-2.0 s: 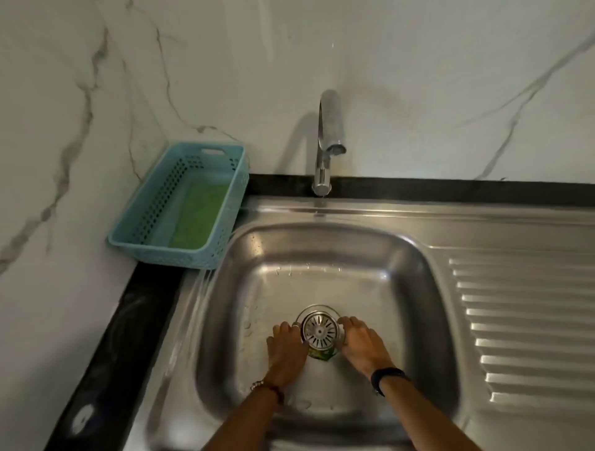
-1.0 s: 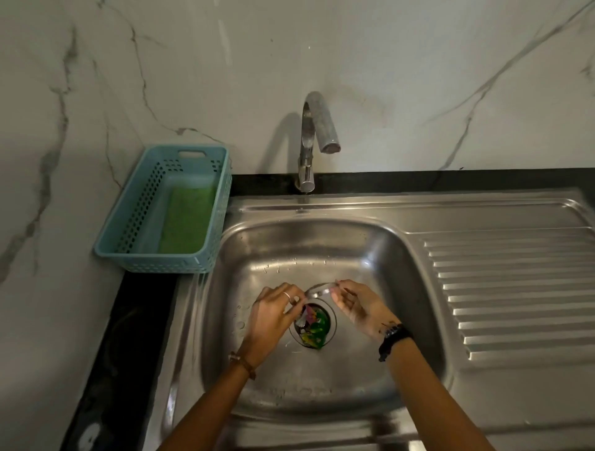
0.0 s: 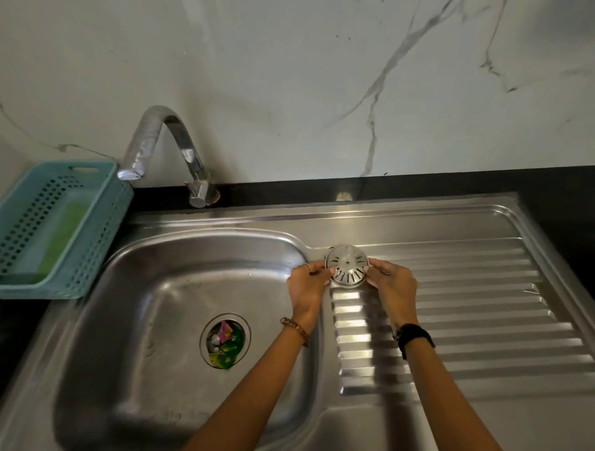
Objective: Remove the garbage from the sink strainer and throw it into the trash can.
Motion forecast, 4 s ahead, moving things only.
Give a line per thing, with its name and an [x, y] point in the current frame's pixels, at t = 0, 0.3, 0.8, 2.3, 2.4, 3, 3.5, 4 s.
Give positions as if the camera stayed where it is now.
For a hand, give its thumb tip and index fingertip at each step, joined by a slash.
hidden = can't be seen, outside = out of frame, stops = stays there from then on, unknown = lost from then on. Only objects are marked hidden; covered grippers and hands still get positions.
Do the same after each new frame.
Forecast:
large green and yellow wrapper: [227, 351] [227, 351] [227, 351] [231, 344] [212, 358] outside outside outside
small pink and white wrapper: [223, 333] [223, 333] [225, 331] [202, 344] [181, 363] outside outside hidden
left hand: [332, 270]/[330, 266] [332, 267]/[329, 260] [213, 332]/[216, 331] [182, 337]/[181, 343] [152, 366]/[150, 373] outside outside outside
right hand: [368, 268]/[366, 259] [368, 264]/[368, 257] [242, 320]/[241, 323] [217, 358]/[229, 348] [195, 381]/[207, 370] outside outside outside

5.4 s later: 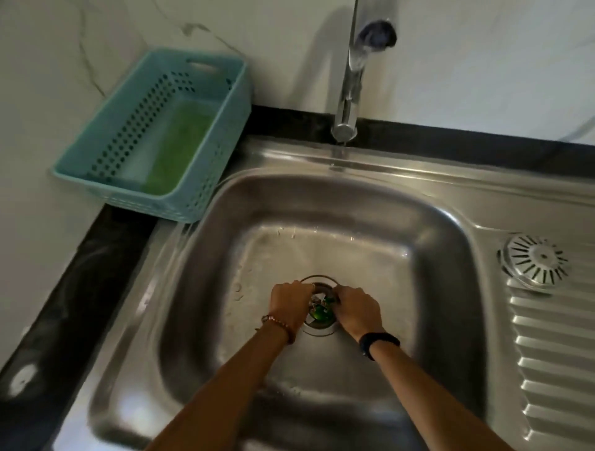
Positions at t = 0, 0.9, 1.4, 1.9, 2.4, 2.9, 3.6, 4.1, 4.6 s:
crumpled white and silver wrapper scrap: [317, 300] outside outside outside hidden hidden hidden hidden hidden
small green and red wrapper piece: [323, 312] [246, 425] outside outside hidden hidden hidden hidden hidden
small green and white wrapper scrap: hidden hidden hidden hidden hidden hidden [317, 321] [318, 310] [319, 307]
left hand: [308, 293]/[311, 287] outside outside outside outside outside [298, 304]/[298, 304] [302, 300]/[301, 298] [286, 317]/[275, 325]
right hand: [335, 293]/[333, 293] outside outside outside outside outside [341, 308]/[335, 306] [331, 307]/[327, 300] [318, 317]/[319, 315]

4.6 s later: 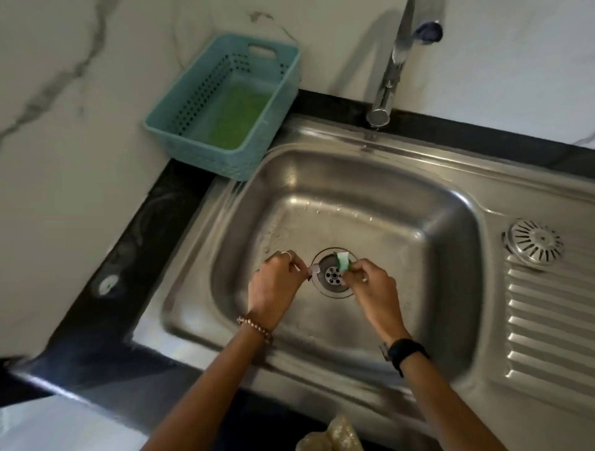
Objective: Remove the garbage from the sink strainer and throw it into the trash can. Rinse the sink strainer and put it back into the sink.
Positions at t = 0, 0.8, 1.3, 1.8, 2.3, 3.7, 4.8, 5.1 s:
round metal sink strainer: [535, 243] [535, 243] [535, 243] [535, 243] [535, 243] [415, 193] [360, 194] [359, 199]
small green and white wrapper scrap: [343, 262] outside outside hidden hidden hidden hidden hidden
tiny silvery wrapper scrap: [313, 271] outside outside hidden hidden hidden hidden hidden
left hand: [316, 265]/[305, 272] outside outside outside outside [404, 189]/[397, 180] [345, 185]/[351, 184] [339, 193]/[340, 179]
right hand: [341, 270]/[342, 270] outside outside outside outside [465, 140]/[458, 141] [382, 185]/[372, 194] [373, 207]/[376, 203]

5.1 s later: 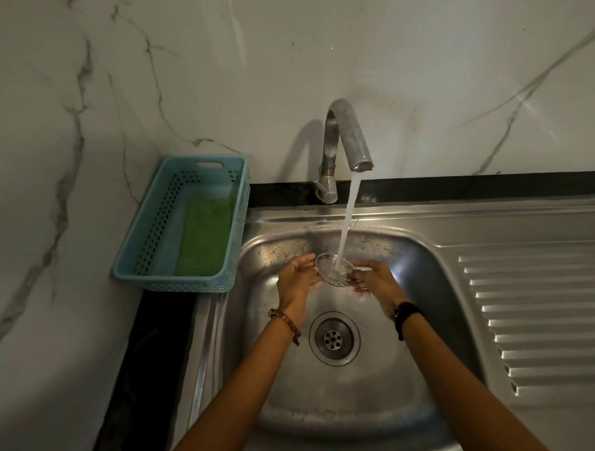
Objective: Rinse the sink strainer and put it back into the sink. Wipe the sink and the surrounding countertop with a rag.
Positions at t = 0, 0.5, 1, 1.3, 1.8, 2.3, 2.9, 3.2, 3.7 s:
round metal sink strainer: [336, 270] [346, 270] [337, 274] [334, 283] [340, 336] [333, 337] [324, 338] stops
green cleaning rag: [205, 236] [205, 236] [205, 236] [205, 236] [205, 236] [205, 236] [205, 236] [205, 236] [193, 222]
left hand: [318, 272]/[313, 257] [320, 274]/[329, 266] [321, 187]/[327, 183] [324, 213]/[324, 181] [320, 365]/[323, 335] [322, 360]/[320, 330] [271, 273]/[280, 251] [158, 237]/[169, 224] [166, 244]/[172, 221]
right hand: [350, 274]/[350, 268] [362, 264]/[359, 260] [348, 262]/[344, 256] [342, 275]/[336, 265] [362, 328]/[357, 325] [345, 346]/[348, 340] [281, 267]/[270, 263] [195, 205]/[192, 205] [185, 237]/[191, 215]

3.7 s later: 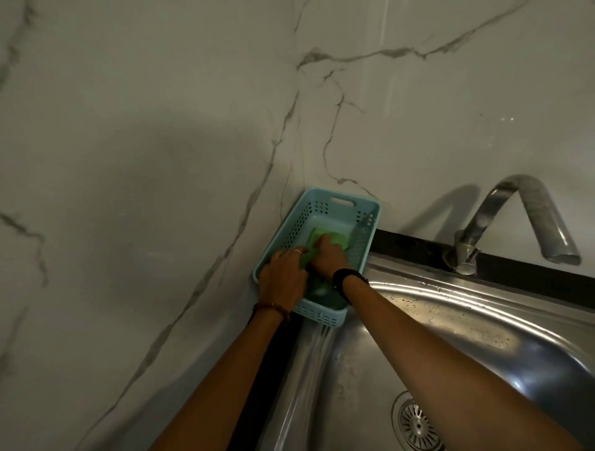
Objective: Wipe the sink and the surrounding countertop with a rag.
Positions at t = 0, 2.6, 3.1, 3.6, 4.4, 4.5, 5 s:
green cleaning rag: [321, 251] hidden [359, 296] [372, 285] [496, 323] [450, 300] [481, 300]
teal plastic basket: [319, 254] [319, 244] [325, 242] [320, 249] [307, 250] stops
left hand: [296, 265]/[304, 245] [354, 293]/[343, 284] [353, 277]/[340, 265] [348, 299]/[341, 292] [420, 322]/[417, 268] [409, 315]/[395, 260] [397, 321]/[384, 258]

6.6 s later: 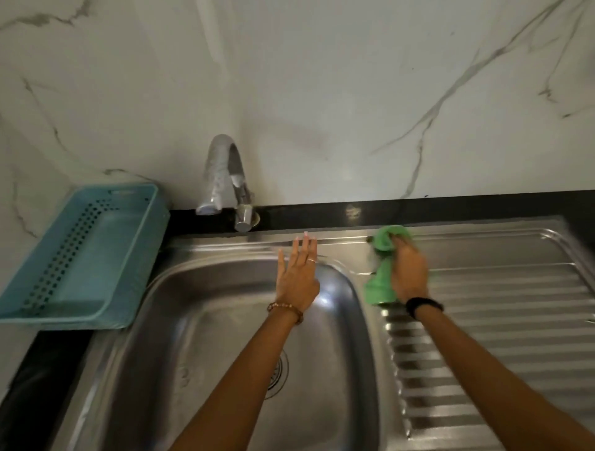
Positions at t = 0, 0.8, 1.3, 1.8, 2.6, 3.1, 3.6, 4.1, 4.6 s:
green cleaning rag: [386, 263] [454, 270] [453, 262] [452, 255] [413, 271] [498, 292] [449, 261] [559, 258] [548, 248]
left hand: [311, 274]/[309, 235] [340, 288]/[318, 246] unknown
right hand: [400, 254]/[393, 237] [465, 248]/[452, 238] unknown

